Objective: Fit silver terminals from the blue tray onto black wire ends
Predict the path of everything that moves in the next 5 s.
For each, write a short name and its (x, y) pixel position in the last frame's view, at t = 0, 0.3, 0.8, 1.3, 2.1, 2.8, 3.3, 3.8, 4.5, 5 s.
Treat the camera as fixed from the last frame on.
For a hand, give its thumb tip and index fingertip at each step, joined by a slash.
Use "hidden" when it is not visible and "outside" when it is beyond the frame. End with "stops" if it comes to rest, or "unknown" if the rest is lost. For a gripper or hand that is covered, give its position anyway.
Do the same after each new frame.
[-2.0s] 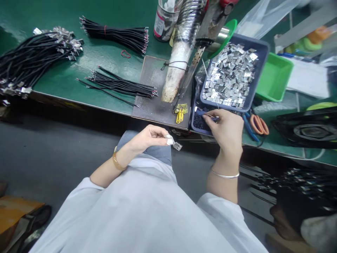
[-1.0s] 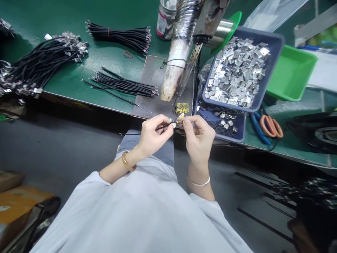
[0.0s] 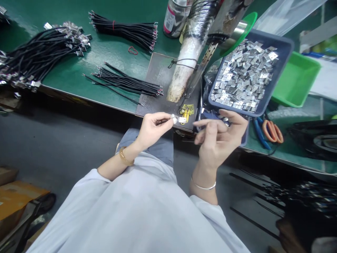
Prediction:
black wire: (162, 122) (163, 118) (166, 116) (167, 119) (189, 137) (162, 126) (158, 124) (162, 120) (168, 126) (166, 126)
silver terminal: (182, 120) (180, 116) (181, 113) (180, 117) hidden hidden hidden hidden hidden hidden
silver terminal: hidden hidden hidden hidden hidden hidden hidden (246, 105) (183, 122) (192, 120)
left hand: (181, 121)/(176, 122) (175, 116)/(177, 120) (175, 112)/(177, 116) (173, 115)/(176, 118) (186, 172)/(184, 177) (172, 131)/(168, 131) (174, 125)/(166, 127) (183, 123)/(174, 122) (194, 129)/(179, 132) (188, 125)/(179, 129)
right hand: (209, 121)/(212, 116) (182, 120)/(183, 123) (182, 116)/(183, 119) (182, 120)/(183, 124) (188, 131)/(195, 140) (241, 104)/(245, 99) unknown

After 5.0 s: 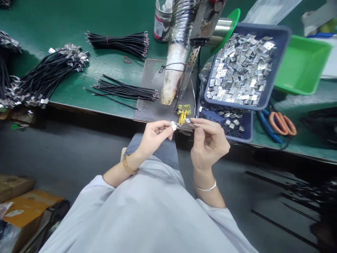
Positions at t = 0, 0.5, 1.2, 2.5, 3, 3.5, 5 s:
black wire: (162, 129) (162, 129) (161, 118) stops
silver terminal: (187, 121) (181, 124) (176, 115) stops
left hand: (182, 127)/(176, 131) (183, 131)/(174, 131) (178, 116)/(173, 122) (171, 114)/(174, 117) (170, 117)/(174, 119) (170, 117)/(173, 119) (172, 115)/(173, 119)
right hand: (194, 128)/(190, 126) (188, 127)/(187, 130) (178, 121)/(178, 125) (177, 116)/(176, 119) (177, 119)/(177, 122) stops

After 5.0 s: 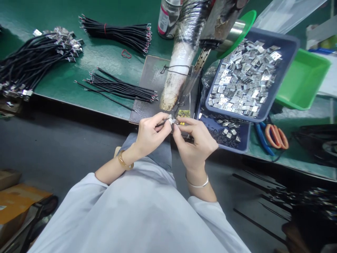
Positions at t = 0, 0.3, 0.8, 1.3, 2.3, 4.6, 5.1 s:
black wire: (161, 124) (160, 126) (159, 132) (160, 136) (160, 122) (46, 66) (46, 66)
black wire: (106, 95) (106, 95) (106, 95) (106, 95) (106, 95) (109, 95) (130, 91)
silver terminal: (175, 122) (175, 124) (177, 133) (178, 138) (175, 119) (70, 65) (70, 65)
thin solder wire: hidden hidden (187, 110) (188, 113) hidden (216, 86) (219, 87)
left hand: (170, 121)/(171, 125) (169, 123)/(171, 128) (177, 136)/(169, 140) (176, 141)/(170, 143) (170, 119)/(172, 123) (126, 106)/(130, 108) (119, 105)/(127, 104)
right hand: (176, 125)/(174, 130) (176, 128)/(176, 134) (182, 131)/(181, 135) (186, 135)/(183, 139) (176, 123)/(176, 125) (226, 131)/(228, 137) (224, 128)/(230, 133)

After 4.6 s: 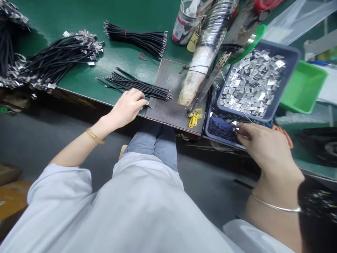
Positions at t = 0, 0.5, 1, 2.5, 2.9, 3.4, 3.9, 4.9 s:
black wire: (125, 92) (156, 84) (174, 126) (173, 120) (174, 116) stops
silver terminal: (235, 125) (235, 124) (200, 123) (190, 116) (191, 113) (190, 115) (191, 117) (193, 114)
thin solder wire: (226, 88) (231, 88) (202, 109) (201, 106) (201, 108) (199, 108) hidden hidden
left hand: (143, 102)/(145, 105) (155, 92)/(160, 93) (199, 125)/(189, 128) (191, 118)/(186, 123) (189, 114)/(185, 121) (189, 116)/(188, 121) (187, 117)/(188, 121) (188, 115)/(184, 117)
right hand: (235, 130)/(238, 135) (235, 126)/(241, 130) (201, 125)/(198, 128) (192, 122)/(193, 124) (192, 119)/(190, 123) (190, 121)/(190, 127) (193, 119)/(193, 123) (193, 117)/(194, 121)

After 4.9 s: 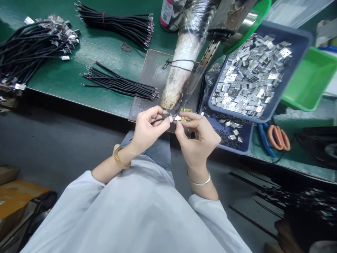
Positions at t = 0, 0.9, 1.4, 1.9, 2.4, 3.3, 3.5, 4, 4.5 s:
black wire: (158, 120) (159, 120) (159, 121) (158, 120) (158, 122) (155, 124) (156, 124) (155, 125) (157, 135)
silver terminal: (177, 118) (178, 118) (177, 118) (176, 118) (176, 121) (174, 122) (174, 121) (174, 121) (179, 145)
thin solder wire: hidden hidden hidden hidden hidden (182, 112) (182, 112) (184, 112) (222, 93)
left hand: (173, 120)/(168, 122) (172, 120)/(170, 122) (176, 120)/(169, 121) (172, 120)/(168, 122) (173, 122)/(168, 124) (173, 124)/(170, 125) (172, 121)/(171, 124) (171, 121)/(172, 125) (179, 145)/(170, 142)
right hand: (177, 121)/(178, 127) (179, 122)/(180, 129) (177, 121)/(177, 127) (177, 122)/(178, 129) (178, 123)/(177, 131) (176, 125)/(177, 129) (176, 122)/(177, 128) (174, 125)/(174, 130) (225, 125)/(219, 132)

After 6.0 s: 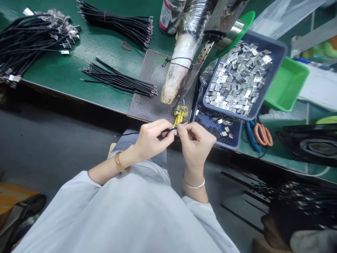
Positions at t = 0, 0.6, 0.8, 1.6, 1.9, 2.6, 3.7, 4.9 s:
black wire: (163, 132) (157, 126) (158, 123) (160, 119) (162, 125) (169, 145) (121, 126) (157, 128)
silver terminal: (182, 125) (176, 124) (174, 120) (174, 117) (174, 121) hidden hidden hidden
thin solder wire: (184, 105) (185, 108) (185, 108) (182, 107) (184, 108) (189, 108) (193, 122) (194, 107)
left hand: (172, 130)/(169, 137) (168, 124)/(172, 127) (168, 120)/(172, 124) (168, 116)/(171, 121) (169, 120)/(171, 126) (184, 168)/(179, 166) (135, 127)/(135, 125) (178, 132)/(164, 134)
right hand: (178, 122)/(179, 134) (202, 127)/(204, 122) (177, 125)/(177, 128) (176, 120)/(175, 125) (178, 124)/(178, 127) (168, 136)/(166, 143) unknown

